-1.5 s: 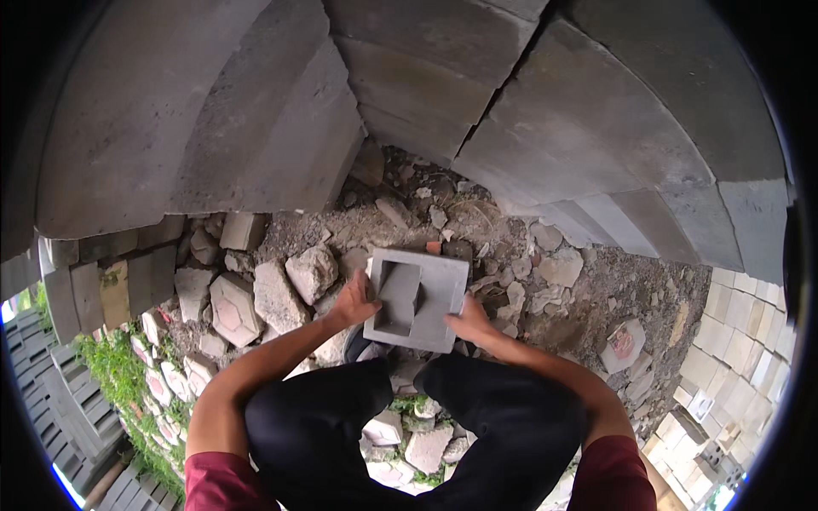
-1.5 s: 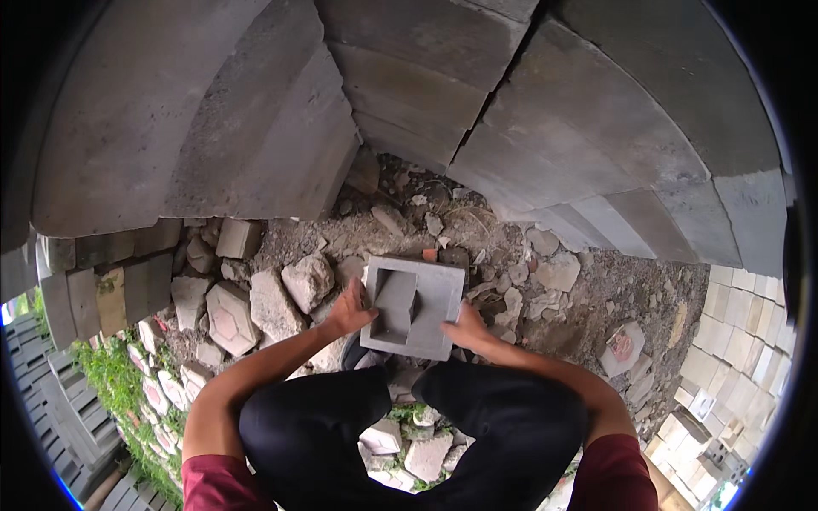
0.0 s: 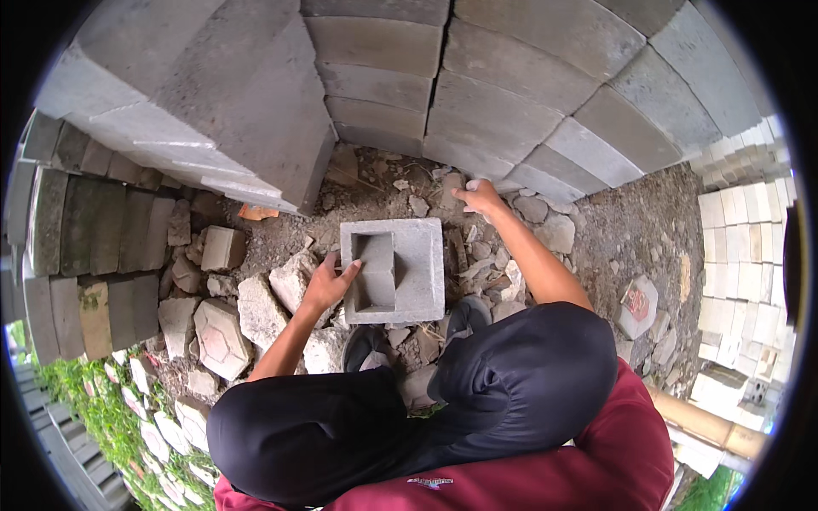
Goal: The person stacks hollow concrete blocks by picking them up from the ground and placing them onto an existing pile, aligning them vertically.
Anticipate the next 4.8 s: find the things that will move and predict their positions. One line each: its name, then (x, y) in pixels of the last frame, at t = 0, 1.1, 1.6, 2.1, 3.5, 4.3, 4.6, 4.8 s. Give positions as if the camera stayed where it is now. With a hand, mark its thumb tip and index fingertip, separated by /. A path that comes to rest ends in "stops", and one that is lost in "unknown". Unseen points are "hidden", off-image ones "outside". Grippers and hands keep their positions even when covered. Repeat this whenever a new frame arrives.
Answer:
square hollow concrete block: (392, 271) (387, 275) (379, 248) (373, 187) (361, 178) stops
flat oblong stone: (451, 190) (430, 183) (430, 183) hidden (435, 179) (451, 174) stops
left hand: (360, 263)/(343, 257) (358, 297)/(348, 267) (341, 262)/(336, 236) (324, 220)/(343, 221) (412, 193)/(394, 171) (412, 186)/(394, 175) (413, 190)/(395, 180) (419, 194)/(401, 178)
right hand: (450, 192)/(459, 194) (425, 304)/(435, 267) (414, 276)/(428, 251) (400, 217)/(408, 203) (421, 197)/(442, 181) (420, 220)/(425, 201) (416, 200)/(417, 183) (424, 204)/(423, 186)

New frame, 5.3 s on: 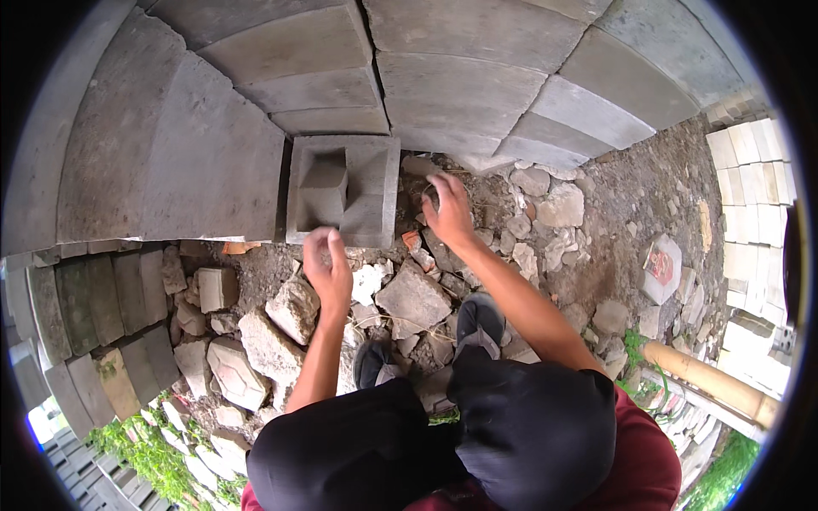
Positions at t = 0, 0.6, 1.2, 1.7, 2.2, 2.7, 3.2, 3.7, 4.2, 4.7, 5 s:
left hand: (340, 233)/(329, 229) (351, 230)/(335, 230) (347, 225)/(349, 222) (346, 225)/(348, 221) (321, 221)/(336, 226) (338, 221)/(344, 223) (338, 222)/(339, 225) (327, 215)/(328, 224) (393, 246)/(372, 227) (390, 182)/(365, 179) (386, 182)/(365, 177)
right hand: (424, 198)/(431, 175) (431, 186)/(434, 160) (410, 192)/(401, 178) (415, 193)/(403, 182) (417, 195)/(407, 184) (414, 191)/(404, 179) (387, 188)/(399, 169) (365, 191)/(376, 173) (432, 177)/(437, 156) (420, 207)/(421, 190) (419, 202)/(414, 191)

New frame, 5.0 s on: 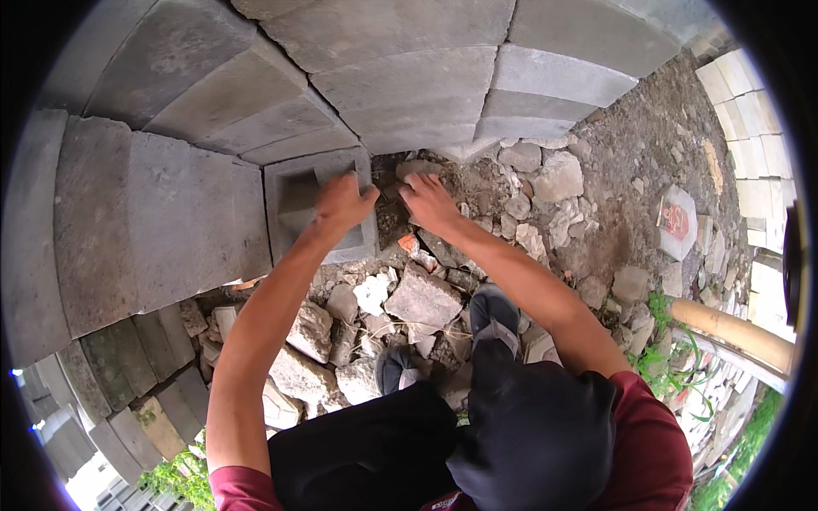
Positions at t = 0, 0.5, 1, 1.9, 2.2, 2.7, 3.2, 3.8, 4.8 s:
left hand: (374, 190)/(352, 189) (368, 188)/(346, 188) (368, 189)/(347, 189) (373, 202)/(347, 203) (377, 211)/(353, 208) (376, 211)/(353, 209) (381, 215)/(352, 198) (377, 262)/(357, 222) (396, 271)/(408, 238)
right hand: (412, 202)/(405, 192) (408, 207)/(399, 190) (395, 196)/(386, 184) (403, 197)/(390, 179) (403, 194)/(389, 173) (396, 194)/(381, 177) (396, 199)/(380, 172) (420, 188)/(418, 155) (470, 223)/(469, 217)

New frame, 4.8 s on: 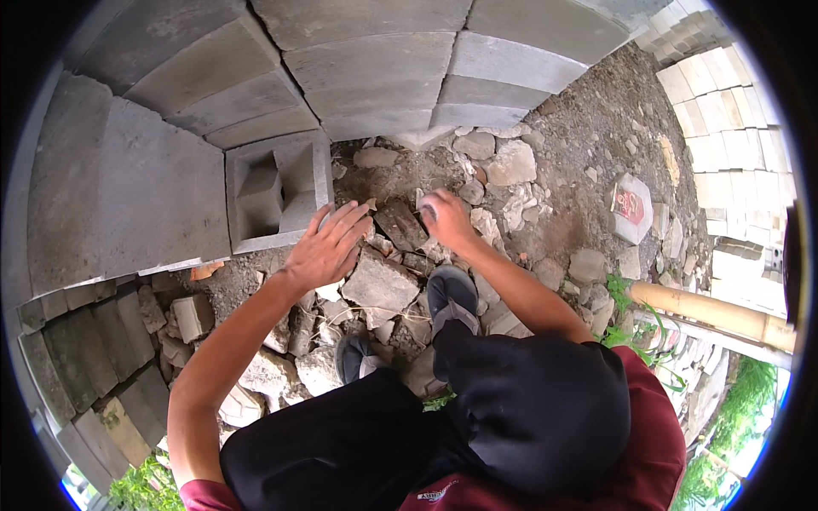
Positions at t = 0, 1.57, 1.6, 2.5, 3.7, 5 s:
small flat stone shard: hidden (299, 287) (299, 287) hidden (358, 233) (351, 218)
left hand: (355, 252)/(367, 218) (269, 287)/(262, 252) (268, 292)/(260, 257) (311, 301)/(324, 275) (314, 240)/(311, 218) (315, 242)/(311, 216)
right hand: (427, 208)/(426, 203) (312, 297)/(295, 279) (318, 303)/(302, 285) (397, 334)/(381, 328) (357, 232)/(359, 219) (359, 215)/(370, 228)

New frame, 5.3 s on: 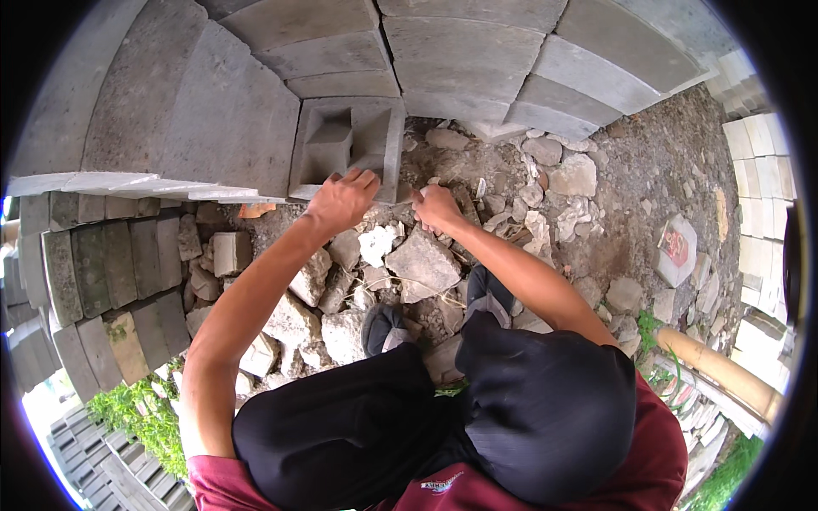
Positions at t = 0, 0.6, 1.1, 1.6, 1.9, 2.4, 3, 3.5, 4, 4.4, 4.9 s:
left hand: (373, 205)/(374, 181) (372, 206)/(373, 181) (356, 207)/(363, 179) (366, 214)/(359, 171) (365, 219)/(360, 173) (352, 205)/(353, 173) (366, 197)/(354, 167) (405, 160)/(380, 151) (397, 173)/(379, 156) (363, 173)/(359, 157) (348, 164)/(331, 131)
right hand: (412, 195)/(419, 212) (418, 192)/(421, 184) (415, 194)/(416, 185) (414, 197)/(416, 190) (412, 205)/(418, 198) (400, 201)/(412, 186) (421, 157)/(430, 137) (405, 158)/(405, 150) (410, 160)/(411, 144) (395, 144)/(407, 115) (387, 135)/(417, 113)

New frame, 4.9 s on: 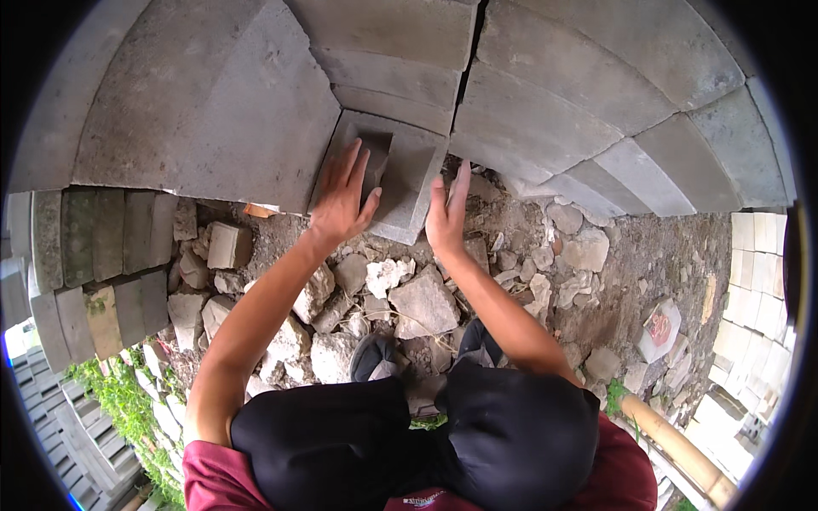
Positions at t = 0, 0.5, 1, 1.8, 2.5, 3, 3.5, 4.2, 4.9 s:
flat oblong stone: (482, 187) (482, 187) (482, 187) (482, 187) (472, 168) (467, 174) hidden hidden hidden
left hand: (378, 196)/(368, 155) (374, 192)/(362, 151) (379, 192)/(371, 153) (366, 240)/(372, 203) (365, 240)/(370, 204) (366, 238)/(371, 203) (331, 255)/(335, 226) (276, 444)/(253, 430) outside/(207, 501)
right hand: (428, 179)/(459, 159) (473, 176)/(468, 171) (419, 178)/(447, 168) (490, 201)/(486, 185) (475, 182)/(472, 173) (482, 193)/(484, 184) (376, 248)/(368, 239) (298, 347)/(290, 334) (204, 470)/(194, 459)

